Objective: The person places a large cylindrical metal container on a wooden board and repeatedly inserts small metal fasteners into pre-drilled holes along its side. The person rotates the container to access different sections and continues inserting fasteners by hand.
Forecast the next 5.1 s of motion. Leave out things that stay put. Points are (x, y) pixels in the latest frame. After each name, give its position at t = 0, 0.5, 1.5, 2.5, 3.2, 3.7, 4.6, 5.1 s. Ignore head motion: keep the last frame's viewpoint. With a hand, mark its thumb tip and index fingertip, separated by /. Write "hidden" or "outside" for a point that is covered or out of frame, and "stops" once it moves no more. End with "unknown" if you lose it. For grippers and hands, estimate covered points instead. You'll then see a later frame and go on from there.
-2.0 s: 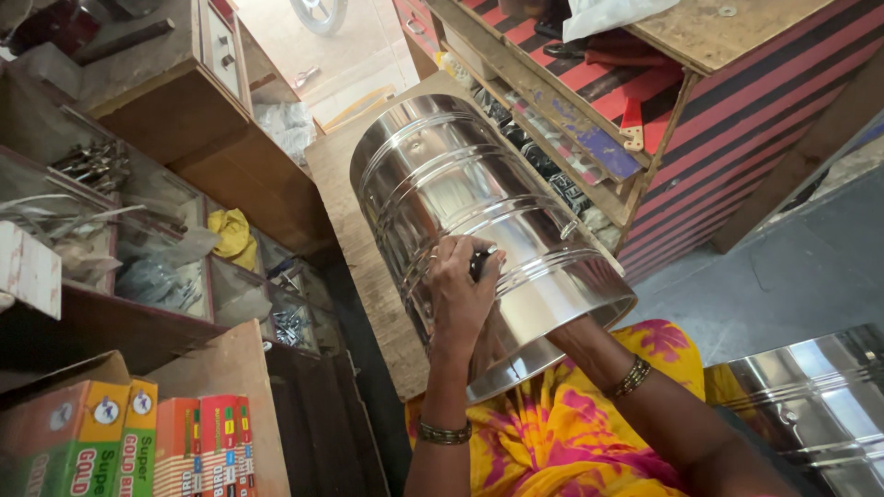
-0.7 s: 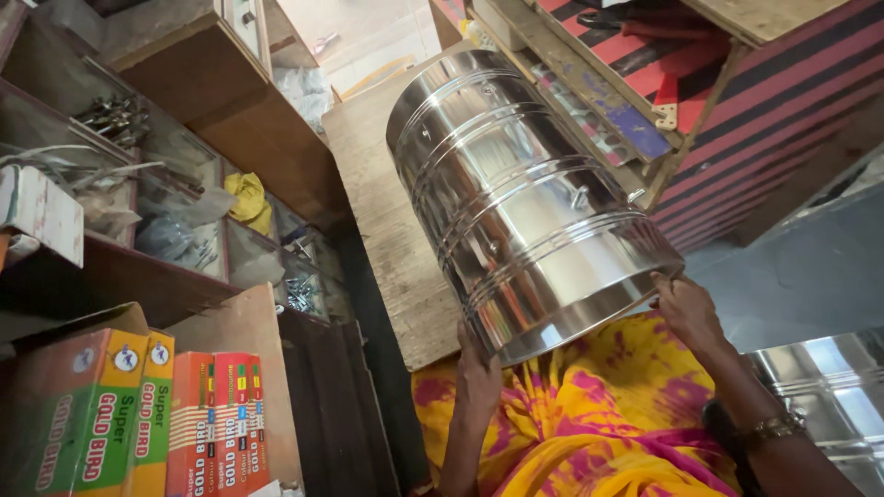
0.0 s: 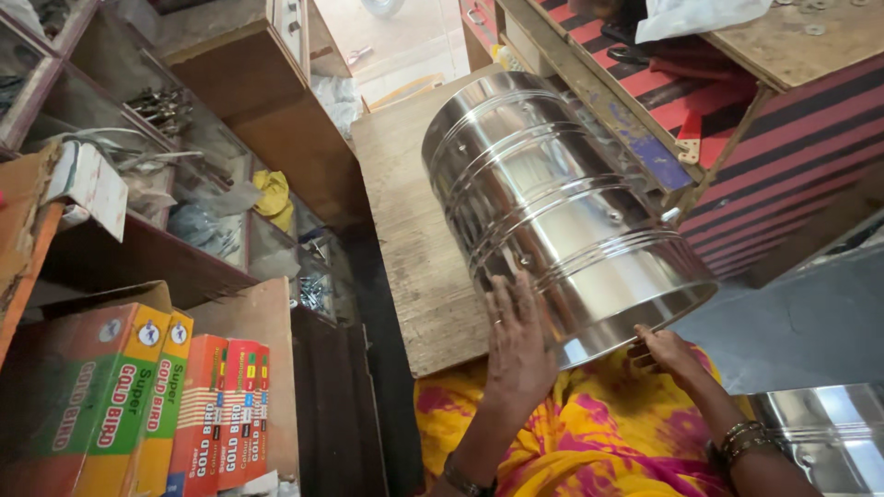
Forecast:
large ribbed steel container: (559, 218) (574, 203) (585, 197) (583, 198) (580, 206) (558, 205) (560, 199) (573, 203)
small steel peg fastener: (670, 215) (691, 208) (692, 198) stops
small steel peg fastener: hidden hidden hidden hidden outside (598, 216) (595, 211) (591, 213)
left hand: (554, 343)/(513, 273) (684, 308)/(643, 232) (692, 280)/(645, 213) (694, 282)/(647, 215) (691, 277)/(648, 212) (592, 218)/(591, 199) (591, 214)/(587, 212) (588, 213)/(583, 214)
right hand: (637, 324)/(630, 349) (647, 331)/(637, 338) outside outside outside (611, 213)/(601, 213) (618, 205)/(606, 200) (622, 201)/(611, 194)

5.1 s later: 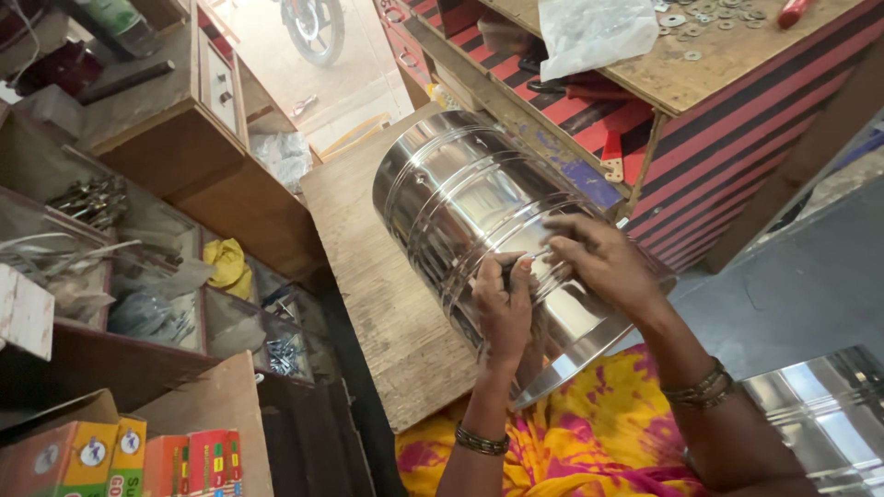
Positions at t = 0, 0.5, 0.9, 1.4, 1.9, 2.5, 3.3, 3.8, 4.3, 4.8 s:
large ribbed steel container: (511, 251) (510, 252) (511, 252) (503, 252) (498, 251) (488, 244) (492, 248) (490, 255) (490, 250) (490, 257)
small steel peg fastener: (529, 258) (531, 256) (530, 257) (530, 256) (528, 257) (524, 252) (460, 260) (534, 252) (503, 268) (510, 253)
left hand: (526, 259)/(522, 260) (524, 255)/(522, 260) (524, 257)/(521, 262) (522, 257)/(520, 261) (520, 259)/(517, 261) (516, 253)/(516, 257) (455, 261)/(463, 263) (531, 256)/(520, 254) (493, 265)/(483, 266) (516, 251)/(499, 247)
right hand: (555, 244)/(545, 238) (548, 248)/(540, 245) (547, 254)/(541, 249) (553, 255)/(541, 240) (552, 256)/(541, 242) (547, 254)/(542, 242) (643, 200)/(636, 194) (626, 249)/(603, 248) (630, 278)/(616, 270) (617, 281)/(606, 273)

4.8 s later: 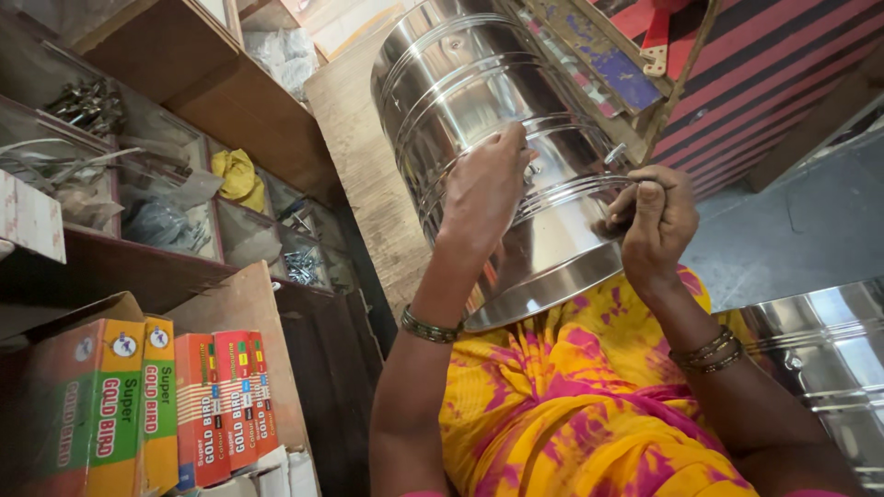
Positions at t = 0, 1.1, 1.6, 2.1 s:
left hand: (536, 152)/(516, 148) (543, 153)/(532, 145) (546, 165)/(532, 147) (547, 167)/(526, 152)
right hand: (650, 183)/(637, 176) (645, 184)/(630, 178) (641, 182)/(627, 178) (556, 274)/(550, 275)

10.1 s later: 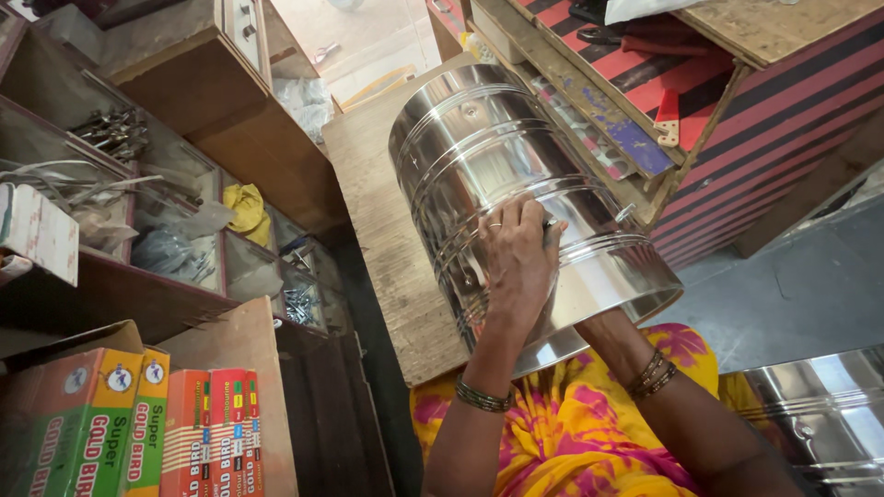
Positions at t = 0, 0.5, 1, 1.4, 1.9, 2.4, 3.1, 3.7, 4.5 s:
large ribbed steel container: (525, 218) (524, 218) (524, 219) (526, 220) (525, 219) (528, 220) (526, 232) (512, 236) (512, 235)
small steel peg fastener: (550, 224) (551, 223) (551, 223) (553, 221) (551, 221) (553, 221) (554, 220) (538, 230) (617, 225)
left hand: (567, 228)/(541, 211) (563, 228)/(538, 213) (561, 228)/(536, 209) (562, 227)/(538, 208) (562, 226)/(538, 207) (564, 227)/(538, 205) (563, 227)/(547, 209) (556, 336)/(524, 271) (606, 418)/(602, 350)
right hand: (569, 249)/(548, 235) (568, 249)/(547, 234) (564, 250)/(544, 233) (568, 245)/(546, 230) (564, 246)/(542, 231) (568, 244)/(543, 231) (565, 237)/(541, 230) (531, 358)/(521, 331) (523, 350)/(521, 308)

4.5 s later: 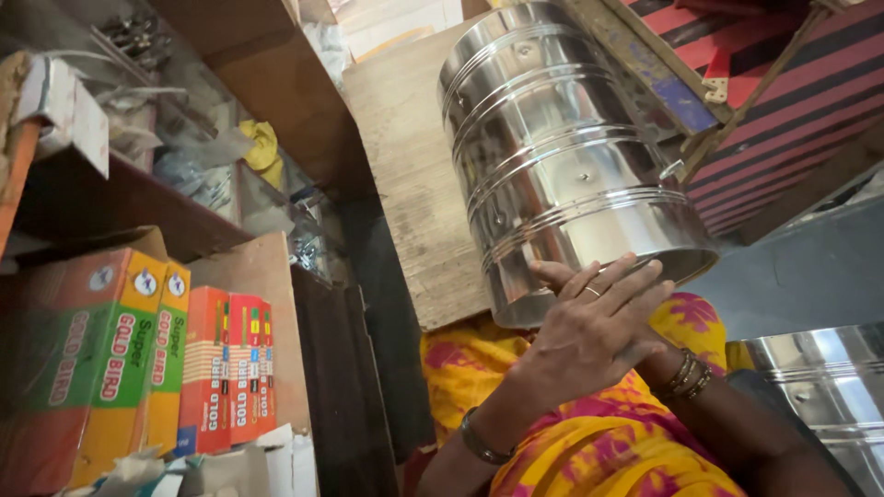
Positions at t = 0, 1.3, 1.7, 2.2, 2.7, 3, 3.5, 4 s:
large ribbed steel container: (566, 166) (609, 152) (606, 156) (602, 145) (596, 151) (594, 159) (605, 158) (611, 159)
small steel peg fastener: (671, 170) (696, 160) (702, 164) stops
small steel peg fastener: hidden hidden hidden hidden hidden outside (605, 161) (615, 169)
left hand: (655, 346)/(663, 277) (680, 206)/(640, 152) (676, 210)/(635, 156) (682, 209)/(634, 155) (678, 207)/(631, 157) (676, 206)/(632, 158) (610, 159)/(610, 137) (615, 161)/(606, 160)
right hand: (558, 290)/(555, 251) outside outside outside unknown

